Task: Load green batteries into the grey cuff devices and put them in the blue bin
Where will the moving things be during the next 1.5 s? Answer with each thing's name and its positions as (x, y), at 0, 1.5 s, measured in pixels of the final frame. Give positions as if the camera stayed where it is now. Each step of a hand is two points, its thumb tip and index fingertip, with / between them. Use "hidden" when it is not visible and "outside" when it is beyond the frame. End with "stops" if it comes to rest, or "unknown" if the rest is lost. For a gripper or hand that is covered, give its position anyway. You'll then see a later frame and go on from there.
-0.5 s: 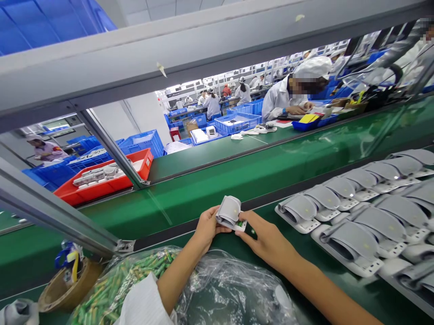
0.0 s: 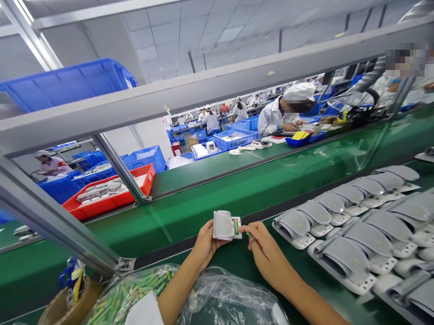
right hand: (251, 234)/(238, 231) (242, 243)/(238, 230)

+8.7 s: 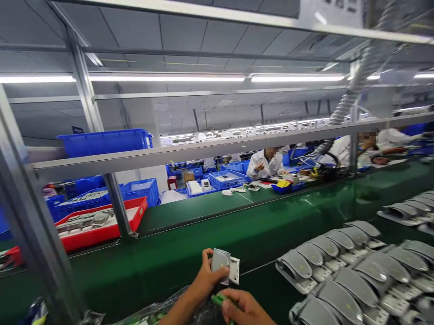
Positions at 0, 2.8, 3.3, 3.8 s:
grey cuff device: (224, 266) hidden hidden (230, 285)
green battery: hidden (253, 297) (246, 288) (243, 290)
right hand: (220, 299)/(218, 311) (251, 286)/(247, 270) (243, 288)/(237, 282) (239, 296)/(237, 287)

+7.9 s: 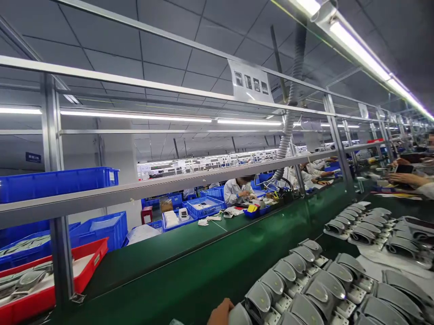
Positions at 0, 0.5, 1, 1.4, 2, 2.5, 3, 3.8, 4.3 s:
grey cuff device: (239, 316) outside outside outside outside outside outside outside outside
green battery: hidden hidden (207, 324) outside hidden hidden outside outside outside
left hand: outside/(239, 316) (204, 320)/(200, 321) outside/(189, 307) outside/(200, 310) outside/(205, 315) outside/(206, 314) outside/(197, 307) (198, 322)/(196, 305) (198, 324)/(197, 306)

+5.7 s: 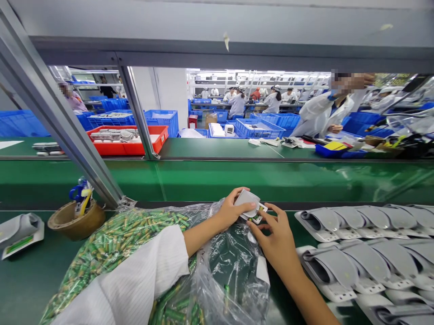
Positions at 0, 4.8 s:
grey cuff device: (320, 223) (326, 215)
left hand: (257, 205)/(250, 191) (341, 220)/(312, 201)

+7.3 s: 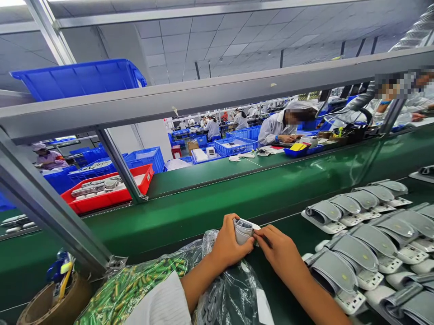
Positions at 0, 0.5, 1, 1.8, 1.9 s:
green battery: hidden hidden (257, 236) (251, 228) (250, 228)
left hand: (251, 240)/(240, 221) (252, 241)/(242, 220) (252, 242)/(241, 221) (246, 231)/(234, 215) (246, 231)/(234, 215)
right hand: (256, 234)/(253, 238) (257, 233)/(258, 241) (255, 234)/(263, 238) (256, 224)/(256, 226) (256, 226)/(251, 228)

